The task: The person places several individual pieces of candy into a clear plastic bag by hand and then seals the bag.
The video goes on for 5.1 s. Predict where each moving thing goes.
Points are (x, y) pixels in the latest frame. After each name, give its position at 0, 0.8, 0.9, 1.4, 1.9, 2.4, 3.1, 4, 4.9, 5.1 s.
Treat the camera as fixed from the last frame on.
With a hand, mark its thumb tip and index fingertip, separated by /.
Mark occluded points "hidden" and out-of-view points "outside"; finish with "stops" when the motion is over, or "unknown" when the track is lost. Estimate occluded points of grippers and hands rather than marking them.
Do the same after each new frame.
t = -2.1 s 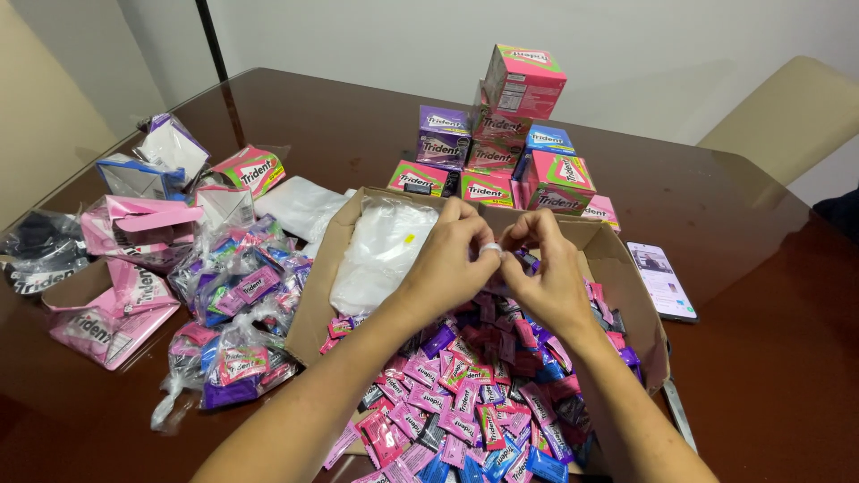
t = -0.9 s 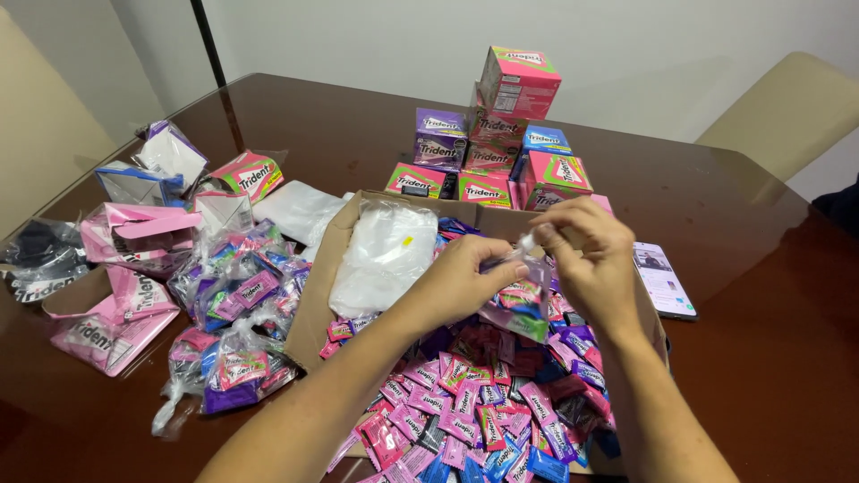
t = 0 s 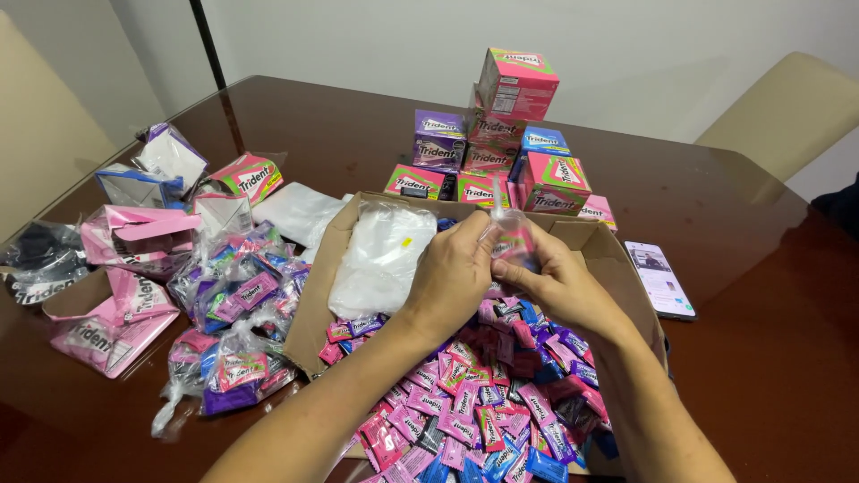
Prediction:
knotted clear bag of candy: (509, 250) (509, 250) (509, 249) (510, 249) (506, 249) (498, 254) (501, 261) (436, 322) (270, 263) (266, 265)
left hand: (495, 228)/(489, 243) (496, 227)/(489, 247) (496, 227)/(489, 247) (495, 228)/(488, 247) (493, 231)/(483, 248) (500, 215)/(491, 243) (498, 222)/(489, 245) (390, 309)/(420, 304) (292, 270)/(305, 252) (349, 301)/(379, 289)
right hand: (490, 257)/(490, 243) (487, 258)/(488, 245) (488, 258)/(488, 248) (488, 262)/(492, 250) (490, 269)/(489, 251) (499, 243)/(493, 255) (516, 235)/(503, 247) (463, 294)/(467, 288) (445, 340)/(458, 338) (448, 330)/(454, 331)

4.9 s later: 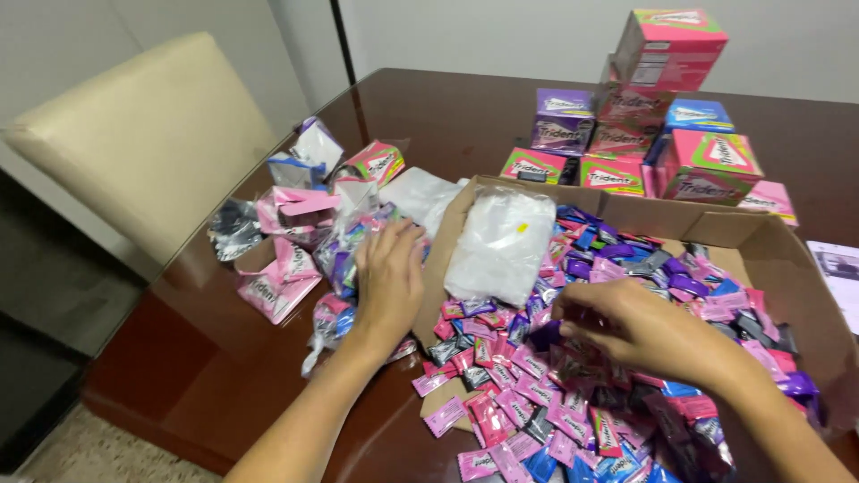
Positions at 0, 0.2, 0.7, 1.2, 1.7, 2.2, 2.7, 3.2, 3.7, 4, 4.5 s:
stack of empty plastic bags: (501, 246) (501, 246) (533, 229) (519, 242) (519, 240) (515, 241) stops
left hand: (412, 249)/(423, 233) (461, 283)/(490, 274) (519, 252)/(523, 244) (524, 272)/(520, 261) (513, 263)/(521, 264) (525, 265)/(534, 273) (501, 305)/(505, 289) (488, 271)/(498, 274) (494, 283)/(500, 275) stops
right hand: (559, 332)/(572, 331) (563, 323)/(569, 324) (566, 318)/(564, 316) (548, 289)/(548, 275) (543, 294)/(541, 287) (545, 291)/(543, 291) (536, 313)/(537, 302) (533, 309)/(534, 302) stops

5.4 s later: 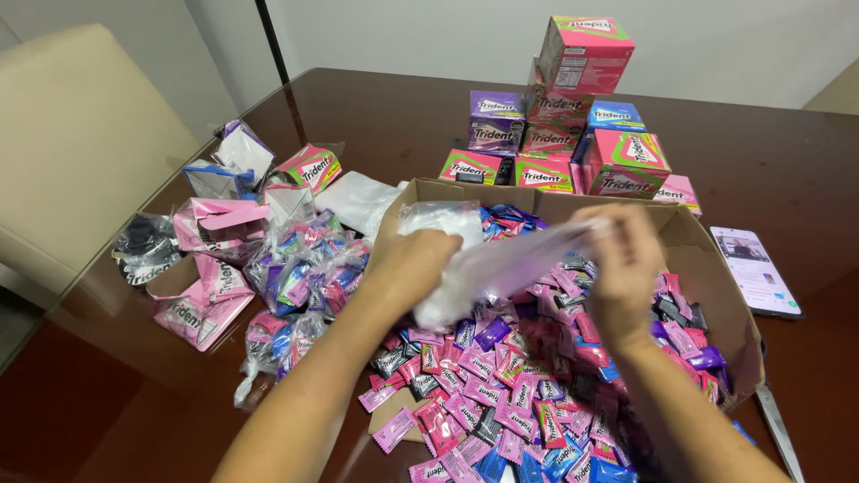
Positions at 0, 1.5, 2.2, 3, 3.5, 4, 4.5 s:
open clear plastic bag: (507, 263) (444, 307) (486, 271) (554, 247) (547, 239) (545, 248) (561, 264)
stack of empty plastic bags: (440, 241) (397, 200) (402, 247) (415, 247) stops
left hand: (429, 277)/(455, 259) (357, 180)/(372, 156) (404, 237)/(427, 227) (491, 224)/(518, 198) (470, 197)/(473, 168) (509, 213)/(485, 190) (535, 186)/(519, 192)
right hand: (598, 219)/(582, 225) (439, 246)/(426, 228) (519, 219)/(517, 220) (644, 218)/(643, 187) (663, 201)/(689, 170) (628, 212)/(655, 181) (587, 227)/(613, 196)

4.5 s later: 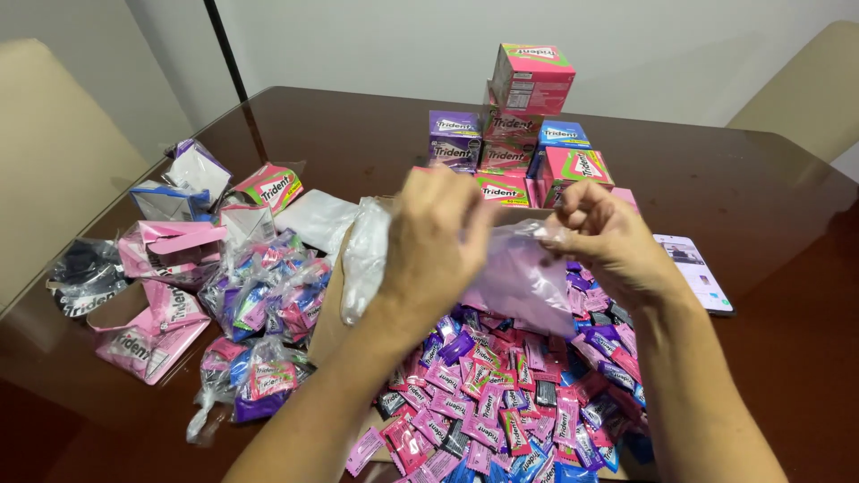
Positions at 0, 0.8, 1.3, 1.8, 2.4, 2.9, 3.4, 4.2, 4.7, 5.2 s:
open clear plastic bag: (521, 275) (490, 259) (491, 244) (488, 284) (488, 269) (489, 264) (496, 269) (499, 252) stops
left hand: (493, 203)/(479, 209) (455, 231)/(470, 234) (461, 222)/(476, 226) (461, 247)/(489, 240) (475, 257)/(487, 212) (479, 257)/(481, 209) (494, 265)/(498, 213) (486, 250)/(495, 201) stops
right hand: (543, 240)/(565, 210) (547, 247)/(519, 244) (541, 297)/(543, 273) (556, 194)/(541, 203) (541, 275)/(541, 258) (543, 249)/(546, 253) (549, 207)/(539, 212) unknown

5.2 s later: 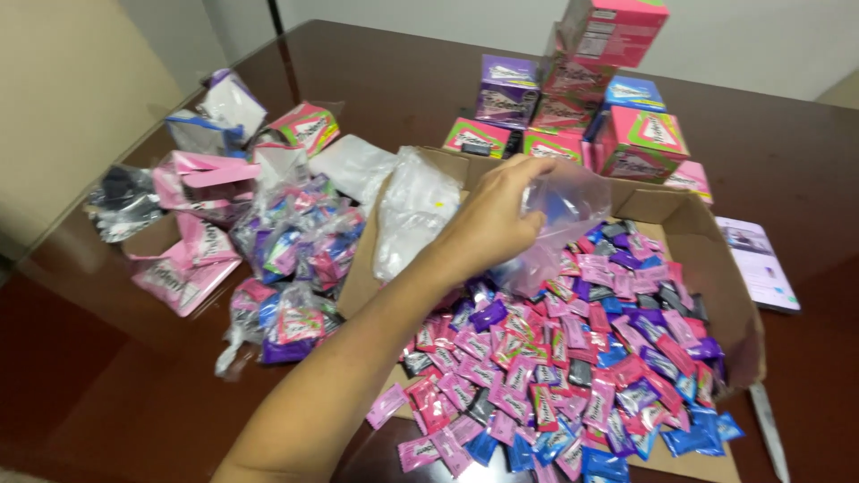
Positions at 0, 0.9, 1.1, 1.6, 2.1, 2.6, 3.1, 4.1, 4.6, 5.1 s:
open clear plastic bag: (554, 225) (552, 232) (558, 252) (557, 225) (558, 229) (551, 248) (536, 254) (557, 235) (555, 233) (552, 250)
pink gum packet: hidden (655, 185) (591, 205) hidden hidden hidden hidden hidden hidden hidden
black gum packet: hidden hidden hidden hidden (613, 234) (565, 219) hidden hidden hidden hidden
left hand: (538, 219)/(560, 168) (534, 223)/(559, 176) (553, 233)/(586, 175) (537, 221)/(559, 165) (538, 225)/(563, 169) (548, 239)/(574, 180) (551, 240)/(573, 176) (544, 230)/(567, 168) (541, 228)/(564, 166) (547, 232)/(575, 171)
right hand: (726, 354)/(695, 304) (626, 200)/(642, 180) (572, 210)/(576, 195) (590, 315)/(584, 283) (622, 242)/(622, 227) (585, 216)/(585, 190) (550, 256)/(530, 223) (607, 197)/(605, 173) (595, 257)/(590, 245) (553, 235)/(552, 205)

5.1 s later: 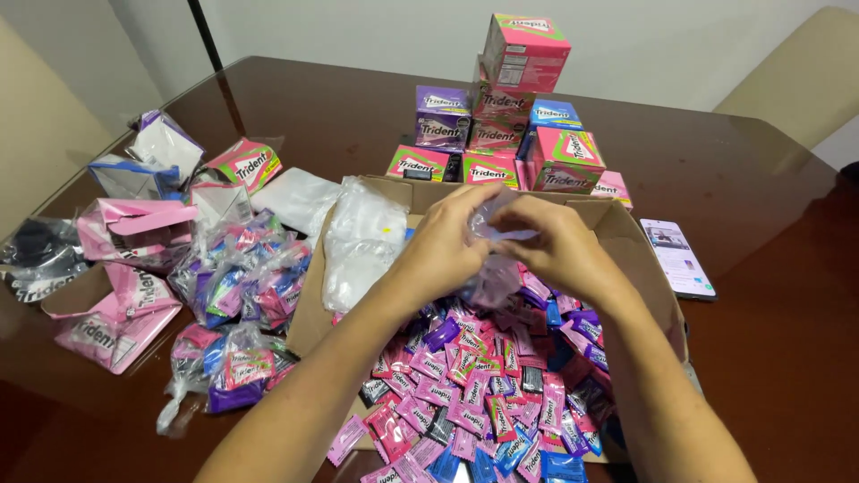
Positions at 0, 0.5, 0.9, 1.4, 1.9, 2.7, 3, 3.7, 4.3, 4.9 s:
open clear plastic bag: (493, 262) (489, 238) (492, 240) (489, 240) (485, 233) (486, 234) (482, 233) (482, 229) (474, 222) (482, 248)
purple gum packet: hidden hidden (570, 237) (545, 196) hidden hidden hidden hidden hidden hidden
left hand: (487, 245)/(505, 187) (475, 238)/(490, 179) (476, 239)/(492, 181) (475, 236)/(486, 178) (468, 231)/(479, 171) (473, 234)/(484, 174) (469, 232)/(480, 171) (467, 229)/(478, 168) (462, 221)/(469, 161) (481, 237)/(497, 184)
right hand: (493, 248)/(489, 220) (547, 290)/(542, 270) (563, 247)/(558, 229) (546, 189)/(542, 176) (512, 259)/(512, 251) (520, 288)/(516, 269) (505, 266)/(510, 263) (521, 207)/(529, 195) (541, 237)/(532, 216) (514, 213)/(514, 196)

